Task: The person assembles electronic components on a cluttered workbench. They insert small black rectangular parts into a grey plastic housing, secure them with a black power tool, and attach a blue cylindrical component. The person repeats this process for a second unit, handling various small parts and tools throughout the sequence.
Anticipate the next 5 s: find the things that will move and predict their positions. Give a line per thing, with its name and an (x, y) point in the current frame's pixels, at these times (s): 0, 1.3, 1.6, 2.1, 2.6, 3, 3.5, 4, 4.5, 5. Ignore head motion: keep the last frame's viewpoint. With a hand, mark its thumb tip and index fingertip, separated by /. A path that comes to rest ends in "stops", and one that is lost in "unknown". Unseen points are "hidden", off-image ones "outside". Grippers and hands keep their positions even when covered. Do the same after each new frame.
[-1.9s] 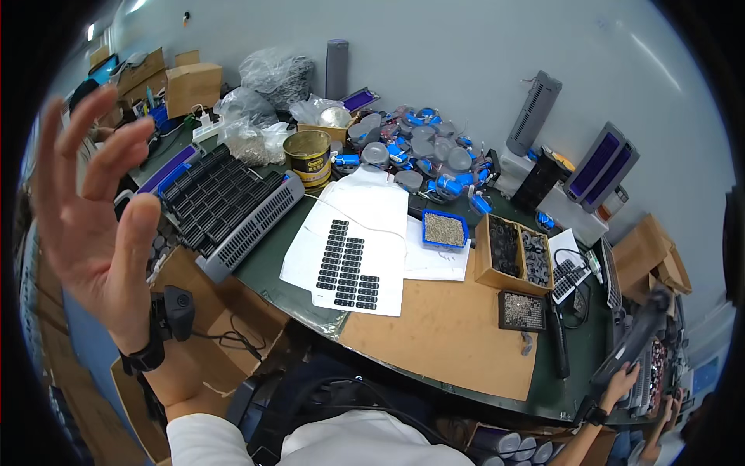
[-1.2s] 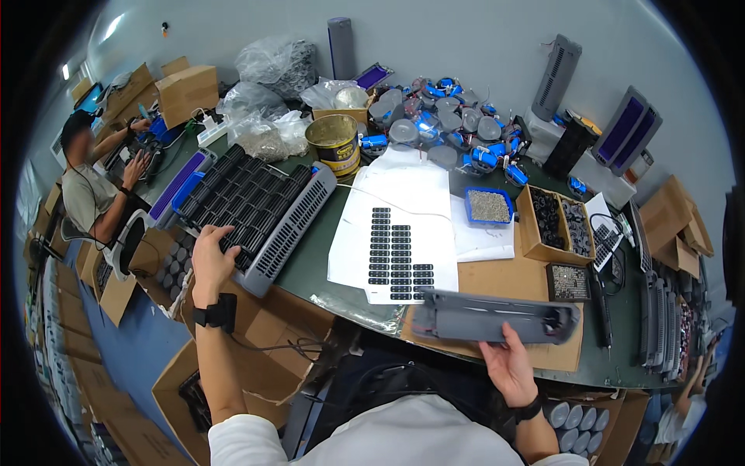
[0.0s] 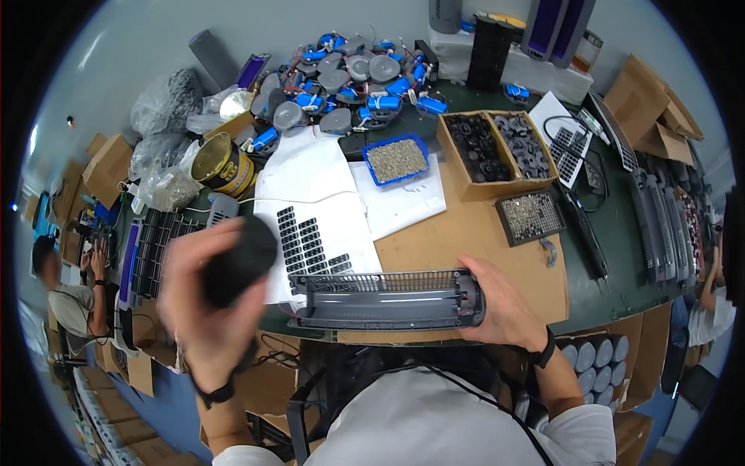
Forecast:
grey slotted plastic fan housing: (388, 301) (382, 299) (388, 299) (388, 293) (389, 292) (391, 287) (403, 277) (411, 276) (423, 276) (423, 276)
black cylindrical fan impeller: (239, 262) (371, 294) (383, 293) (384, 289) (388, 292) (388, 286) (404, 276) (412, 274) (425, 275) (425, 275)
small black round bushing: hidden hidden hidden hidden hidden hidden hidden hidden (413, 160) (361, 254)
left hand: (257, 271)/(228, 229) (429, 313)/(439, 289) (360, 268)/(347, 260) (310, 265)/(295, 274) (315, 267)/(303, 280) (326, 270)/(309, 268) (393, 306)/(390, 290) (397, 307)/(405, 288) (400, 276)/(392, 239) (373, 263)/(373, 231)
right hand: (466, 322)/(462, 258) (451, 325)/(454, 267) (452, 330)/(459, 270) (475, 263)/(457, 279) (472, 265)/(463, 287) (462, 268)/(460, 281) (489, 19)/(487, 23) (464, 133)/(454, 121) (426, 161)/(418, 153) (527, 158)/(528, 154)

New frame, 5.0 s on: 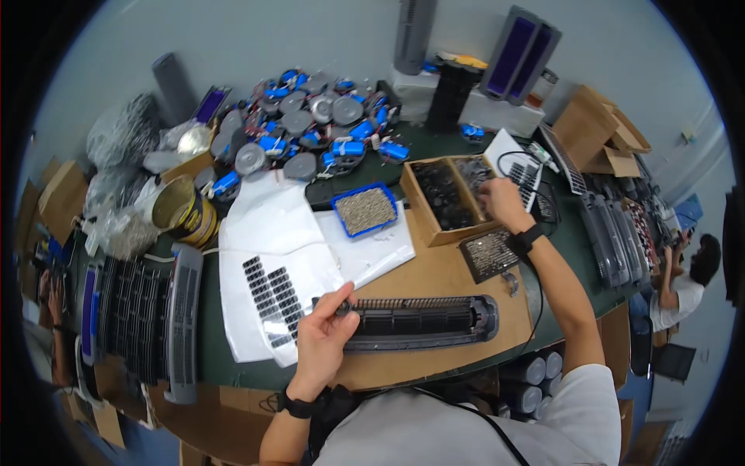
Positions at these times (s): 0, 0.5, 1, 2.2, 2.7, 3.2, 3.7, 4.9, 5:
black cylindrical fan impeller: (406, 322) (391, 322) (395, 326) (404, 326) (404, 325) (404, 323) stops
small black round bushing: (343, 309) (298, 326) (307, 318) (333, 327) (338, 323) (341, 322) (344, 323) (342, 317) (342, 317)
left hand: (357, 316)/(352, 285) (306, 331)/(297, 311) (306, 319)/(308, 307) (334, 335)/(329, 319) (336, 330)/(335, 317) (339, 316)/(336, 316) (340, 315)/(338, 319) (341, 323)/(338, 313) (341, 323)/(339, 314)
right hand: (485, 197)/(485, 194) (396, 306)/(389, 295) (401, 338)/(405, 311) (409, 338)/(407, 310) (410, 336)/(408, 310) (410, 333)/(408, 306) (410, 335)/(409, 307) (416, 328)/(408, 303) (417, 329)/(408, 303)

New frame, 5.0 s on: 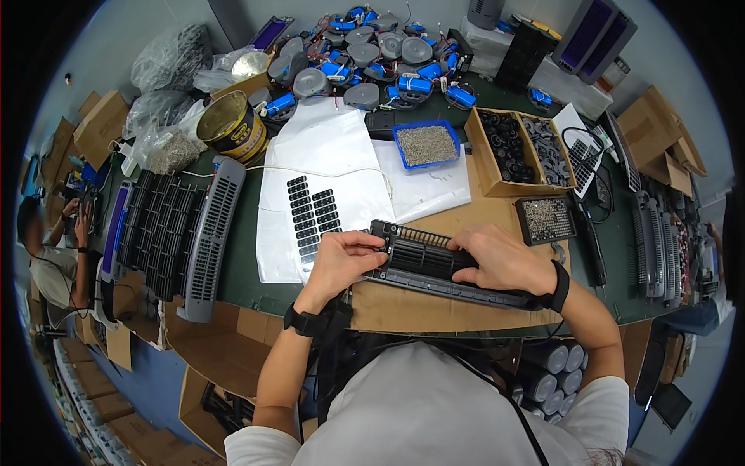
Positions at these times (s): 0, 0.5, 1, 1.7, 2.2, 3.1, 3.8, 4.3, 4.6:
small grey plastic retaining clip: hidden (451, 245) (418, 252) (382, 249) stops
left hand: (383, 257)/(382, 247) (381, 239)/(378, 239) (405, 261)/(406, 253) (377, 251)/(374, 241) (378, 242)/(380, 236) (387, 242)/(384, 239) (383, 168)/(376, 167) (416, 204)/(420, 201) (409, 195)/(410, 193)
right hand: (460, 278)/(457, 249) (458, 257)/(443, 248) (423, 265)/(414, 239) (445, 297)/(427, 230) unknown

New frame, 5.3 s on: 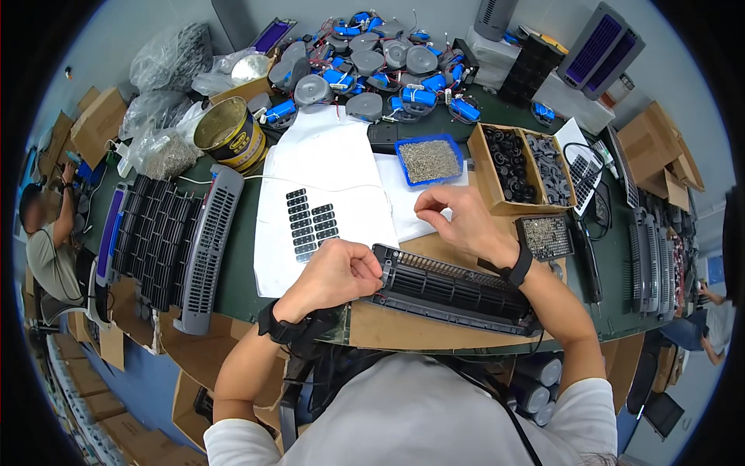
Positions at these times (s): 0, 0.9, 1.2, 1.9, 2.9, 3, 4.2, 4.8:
black corded electric screwdriver: (585, 257) (585, 257) (585, 257) (585, 257) (585, 257) (585, 257) (475, 207) (468, 206)
left hand: (376, 284)/(373, 280) (406, 310)/(390, 231) (413, 304)/(391, 232) (413, 297)/(396, 251) (412, 299)/(389, 238) (411, 298)/(389, 238) (398, 277)/(391, 239) (400, 278)/(391, 240)
right hand: (424, 213)/(422, 208) (415, 254)/(413, 247) (440, 256)/(439, 248) (408, 254)/(395, 247) (551, 198)/(548, 174) (569, 198)/(567, 177) (544, 227)/(448, 161) (532, 225)/(442, 169)

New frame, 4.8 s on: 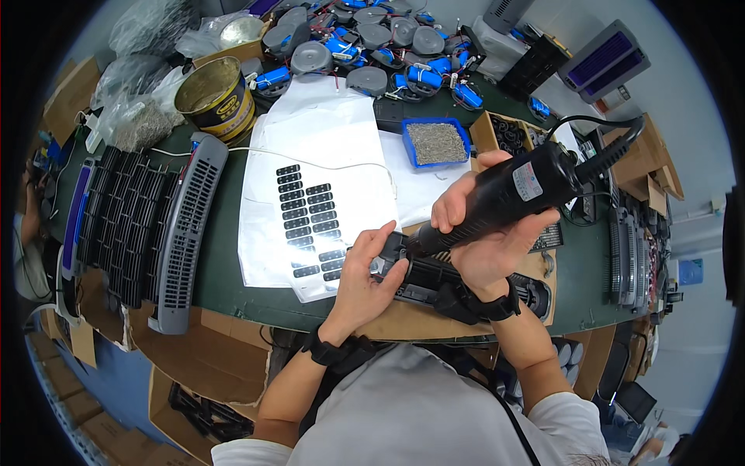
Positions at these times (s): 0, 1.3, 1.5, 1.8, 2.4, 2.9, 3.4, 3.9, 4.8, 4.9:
black corded electric screwdriver: (501, 196) (503, 200) (507, 201) (519, 203) (536, 204) (532, 204) (523, 201) (485, 197) (526, 226) (514, 230)
left hand: (403, 265)/(395, 223) (403, 265)/(395, 224) (401, 264)/(395, 223) (402, 264)/(401, 229) (410, 263)/(407, 250) (412, 266)/(409, 253) (401, 257)/(389, 218) (404, 262)/(392, 221) (423, 304)/(394, 221) (423, 309)/(396, 220)
right hand: (571, 221)/(477, 154) (574, 231)/(479, 158) (577, 235)/(481, 158) (594, 236)/(499, 153) (611, 244)/(523, 150) (611, 240)/(511, 155) (604, 236)/(500, 150) (547, 225)/(444, 158) (604, 253)/(496, 181) (594, 255)/(482, 189)

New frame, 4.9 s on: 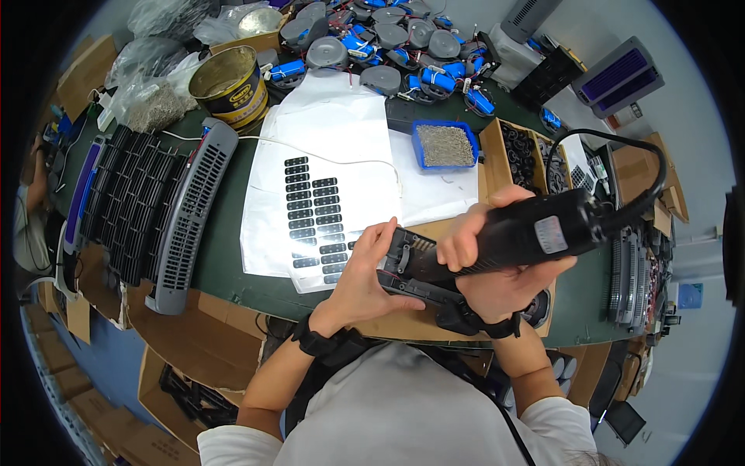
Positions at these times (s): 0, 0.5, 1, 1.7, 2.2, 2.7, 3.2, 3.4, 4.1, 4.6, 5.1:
black corded electric screwdriver: (516, 236) (490, 240) (481, 261) (594, 256) (566, 270) (576, 270) (582, 282) stops
grey end cap with blue battery: (381, 80) (381, 80) (381, 80) (381, 80) (380, 77) (375, 61) (407, 162) (428, 238) (435, 256) (447, 267) (445, 265)
left hand: (420, 309)/(400, 219) (415, 307)/(409, 259) (414, 307)/(406, 261) (332, 315)/(338, 215) (390, 73)/(370, 56) (384, 75)/(375, 50) (386, 116)/(425, 115) (417, 215)/(434, 187) (445, 278)/(433, 215) (455, 294)/(455, 229) (463, 284)/(455, 240)
right hand: (593, 267)/(487, 193) (564, 262)/(449, 205) (510, 282)/(426, 234) (588, 270)/(603, 257) (562, 276)/(578, 256) (568, 276)/(577, 264) (561, 276)/(571, 263) (493, 301)/(503, 278) (462, 308)/(468, 297) (461, 305)/(464, 296) (459, 299)/(470, 289)

